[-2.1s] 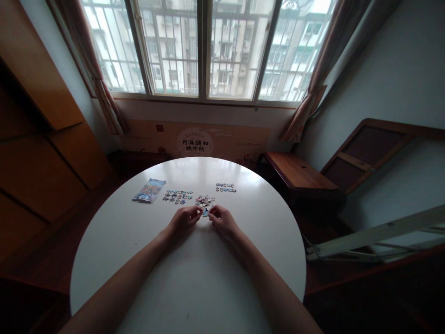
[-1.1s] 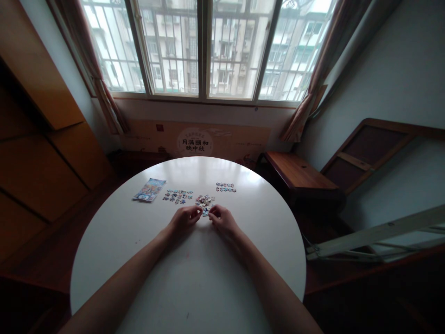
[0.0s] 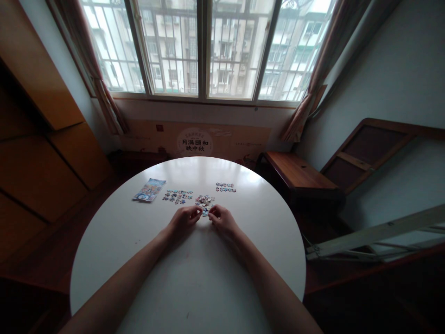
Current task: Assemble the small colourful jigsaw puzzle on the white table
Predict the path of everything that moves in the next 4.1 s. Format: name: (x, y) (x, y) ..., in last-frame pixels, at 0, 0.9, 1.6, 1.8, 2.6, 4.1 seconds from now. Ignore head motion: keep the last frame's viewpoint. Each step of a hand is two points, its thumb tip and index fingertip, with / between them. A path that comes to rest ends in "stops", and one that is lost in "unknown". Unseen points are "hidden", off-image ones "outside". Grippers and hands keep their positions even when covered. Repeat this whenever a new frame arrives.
small jigsaw puzzle piece: (209, 212) (209, 211) (209, 211) (220, 206) (229, 205) (217, 194)
right hand: (209, 215)/(209, 216) (210, 216)/(209, 215) (209, 214)/(209, 215) (221, 207)/(220, 209) (231, 207)/(231, 209) (212, 202)/(215, 198)

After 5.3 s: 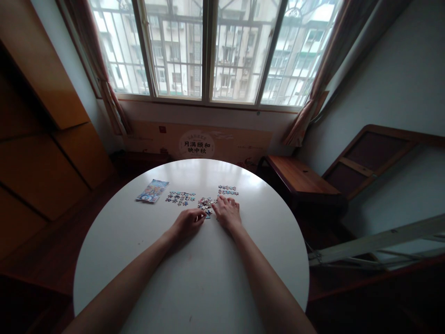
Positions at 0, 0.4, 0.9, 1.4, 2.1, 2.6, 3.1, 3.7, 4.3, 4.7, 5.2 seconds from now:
right hand: (213, 205)/(217, 199) (212, 206)/(217, 199) (212, 206)/(218, 198) (212, 207)/(218, 198) (211, 207)/(217, 198) (221, 200)/(221, 196) (229, 201)/(225, 198) (213, 210)/(215, 202) (214, 207)/(216, 207) (221, 207)/(221, 203) (220, 208)/(222, 205)

